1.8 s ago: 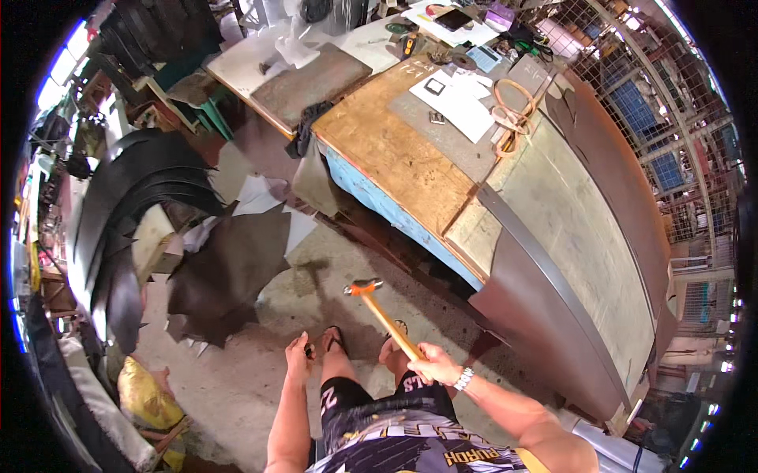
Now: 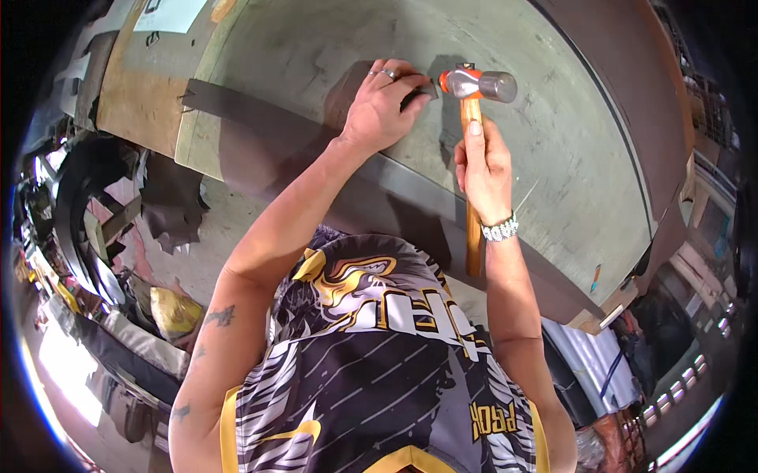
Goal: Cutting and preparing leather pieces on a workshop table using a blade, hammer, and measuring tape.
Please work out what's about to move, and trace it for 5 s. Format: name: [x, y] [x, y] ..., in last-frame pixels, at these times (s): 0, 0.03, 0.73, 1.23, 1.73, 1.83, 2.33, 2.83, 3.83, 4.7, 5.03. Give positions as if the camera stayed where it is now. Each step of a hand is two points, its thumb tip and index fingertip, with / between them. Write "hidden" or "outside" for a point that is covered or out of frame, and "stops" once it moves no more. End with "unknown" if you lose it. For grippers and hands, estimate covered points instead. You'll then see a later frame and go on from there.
ball-peen hammer with wooden handle: [473, 148] [471, 146] [476, 145] [474, 136] [474, 142] [482, 134] [477, 132] [478, 135] [476, 131] [480, 137] [484, 138]
left hand: [423, 98]/[424, 82] [424, 98]/[424, 83] [429, 105]/[424, 83] [426, 102]/[421, 83] [428, 102]/[423, 82] [427, 102]/[422, 83] [429, 99]/[424, 82] [432, 101]/[425, 84] [433, 98]/[418, 69] [419, 101]/[407, 68] [422, 102]/[410, 67]
right hand: [475, 124]/[458, 128] [472, 123]/[457, 127] [476, 121]/[468, 117] [465, 111]/[462, 116] [469, 118]/[468, 121] [472, 111]/[468, 115] [469, 104]/[468, 112] [468, 107]/[471, 111] [464, 104]/[471, 107] [470, 114]/[468, 120] [474, 112]/[473, 120]

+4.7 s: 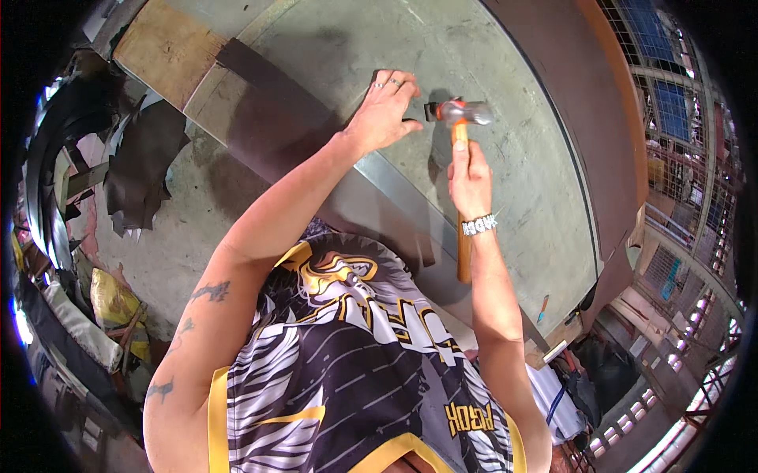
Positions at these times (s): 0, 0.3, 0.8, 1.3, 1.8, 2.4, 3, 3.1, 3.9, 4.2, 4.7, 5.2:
ball-peen hammer with wooden handle: [461, 166] [465, 167] [469, 155] [457, 172] [484, 226] [291, 266] [308, 121] [323, 93] [409, 21] hidden hidden hidden
small brown leather finger sleeve: [431, 111] [431, 111] [431, 111] [431, 111] [290, 200] [219, 261] [235, 254] [235, 248] [219, 244] [223, 239] [178, 248] [104, 308]
left hand: [416, 125]/[416, 94] [418, 126]/[418, 94] [420, 124]/[420, 92] [417, 122]/[420, 88] [424, 131]/[418, 107] [229, 261]/[226, 255] [245, 260]/[241, 255] [241, 255]/[238, 251] [228, 249]/[225, 243] [230, 246]/[225, 241] [201, 252]/[191, 249] [140, 293]/[112, 275]
right hand: [458, 144]/[453, 150] [463, 142]/[458, 151] [470, 130]/[463, 139] [459, 141]/[454, 149] [478, 203]/[476, 207] [275, 270]/[279, 263] [301, 125]/[308, 118] [315, 92]/[322, 93] outside [339, 20]/[347, 10] [179, 251]/[176, 233] [127, 303]/[104, 281]

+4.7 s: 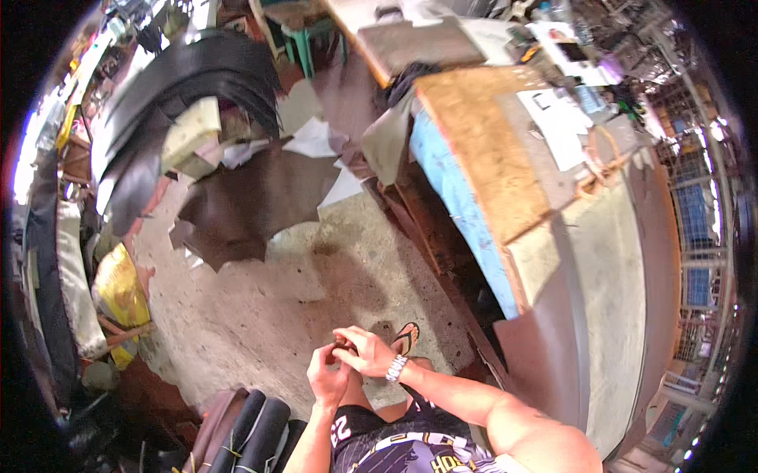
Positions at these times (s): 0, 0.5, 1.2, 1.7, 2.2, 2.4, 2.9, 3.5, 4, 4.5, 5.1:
small brown leather finger sleeve: [341, 346] [516, 440] outside [614, 459] [633, 441] [638, 447] [647, 457] [652, 456] [650, 458] [644, 462] [642, 455]
left hand: [350, 358]/[337, 349] [476, 422]/[510, 400] outside [616, 442]/[613, 446] [636, 424]/[630, 430] [638, 433]/[633, 432] [652, 443]/[646, 441] [668, 431]/[648, 452] [661, 445]/[642, 454] [653, 419]/[639, 427] [630, 444]/[642, 439]
right hand: [337, 349]/[337, 327] [485, 434]/[527, 406] outside outside/[606, 472] [611, 462]/[630, 448] [611, 461]/[632, 446] [632, 472]/[642, 444] [636, 466]/[649, 450] [634, 466]/[651, 451] [635, 461]/[640, 461] [633, 454]/[640, 454]

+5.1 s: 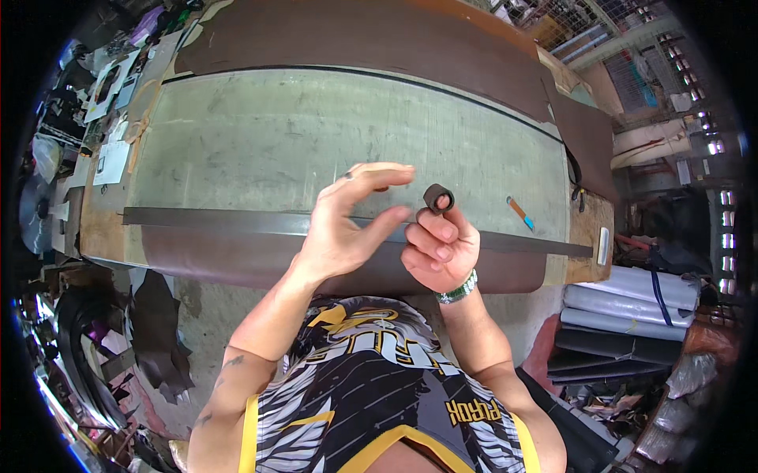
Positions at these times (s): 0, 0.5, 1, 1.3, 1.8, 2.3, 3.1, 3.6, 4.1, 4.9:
small brown leather finger sleeve: [438, 197] [475, 190] [512, 186] [512, 182] [509, 178] [506, 184] [485, 150] [475, 162] [436, 176] [423, 187]
blue and brown utility knife: [521, 214] [521, 214] [521, 214] [521, 214] [521, 214] [521, 214] [521, 214] [515, 207] [508, 210] [499, 177]
left hand: [394, 207]/[404, 175] [463, 203]/[470, 191] [505, 205]/[501, 177] [505, 196]/[499, 174] [509, 183]/[502, 170] [505, 186]/[499, 170] [492, 167]/[478, 141] [472, 174]/[469, 157] [435, 185]/[427, 179] [422, 204]/[419, 203]
right hand: [456, 200]/[446, 196] [484, 198]/[477, 190] [547, 199]/[513, 182] [550, 193]/[516, 178] [535, 180]/[509, 173] [536, 181]/[508, 177] [527, 184]/[500, 177] [520, 196]/[515, 192] [512, 219]/[517, 210] [493, 181]/[491, 178]

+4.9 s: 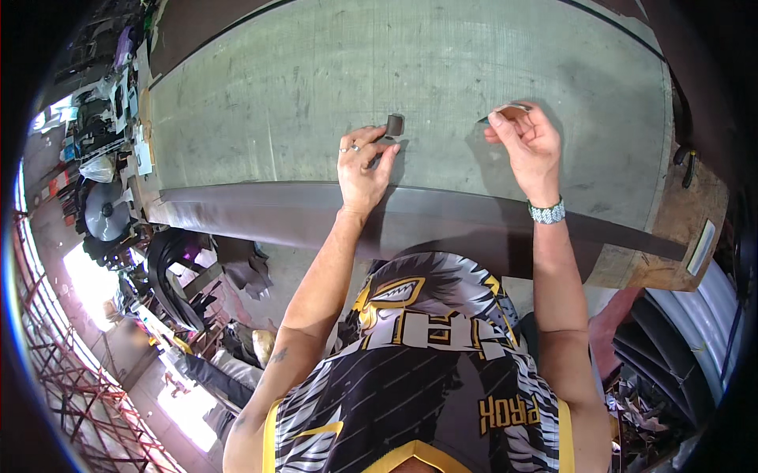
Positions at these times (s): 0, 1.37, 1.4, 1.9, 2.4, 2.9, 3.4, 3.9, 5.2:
small brown leather finger sleeve: [394, 124] [413, 137] [415, 140] [410, 145] [406, 148] [408, 147] [406, 133] [398, 175] [185, 292]
blue and brown utility knife: [503, 111] [512, 158] [512, 160] [453, 174] [440, 176] [436, 177] [586, 119] [615, 143] [615, 143]
left hand: [393, 149]/[387, 148] [410, 150]/[402, 134] [410, 153]/[402, 137] [403, 157]/[404, 143] [405, 159]/[403, 142] [406, 159]/[405, 143] [397, 138]/[393, 111] [369, 165]/[390, 153] [134, 266]/[191, 306]
right hand: [496, 116]/[500, 109] [506, 160]/[508, 153] [504, 163]/[506, 154] [445, 185]/[450, 164] [429, 184]/[439, 161] [425, 181]/[432, 163] [604, 137]/[580, 122] [557, 164]/[538, 145] [234, 330]/[190, 271]

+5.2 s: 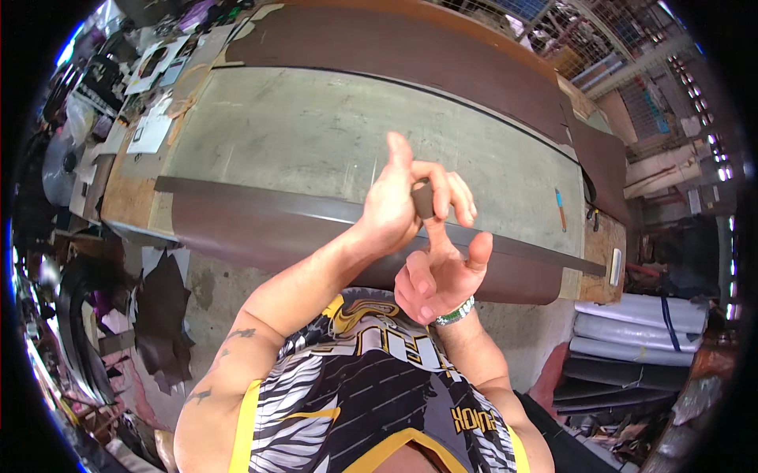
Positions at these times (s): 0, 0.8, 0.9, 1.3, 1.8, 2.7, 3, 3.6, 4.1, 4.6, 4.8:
small brown leather finger sleeve: [424, 200] [404, 174] [405, 169] [408, 158] [437, 154] [365, 170] [425, 176] [530, 212] [550, 214] [545, 207] [562, 218]
left hand: [379, 133]/[434, 214] [368, 113]/[409, 177] [358, 107]/[407, 169] [314, 106]/[425, 134] [418, 151]/[448, 133] [324, 121]/[364, 165] [365, 130]/[425, 164] [458, 235]/[452, 216] [441, 259]/[437, 232] [439, 255]/[432, 232] [483, 267]/[473, 251]
right hand: [494, 234]/[424, 189] [497, 208]/[413, 162] [498, 202]/[423, 158] [497, 186]/[412, 137] [511, 184]/[439, 136] [369, 225]/[372, 171] [501, 194]/[411, 173] [530, 217]/[526, 222] [543, 221]/[548, 217] [544, 208]/[544, 210] [560, 226]/[559, 225]

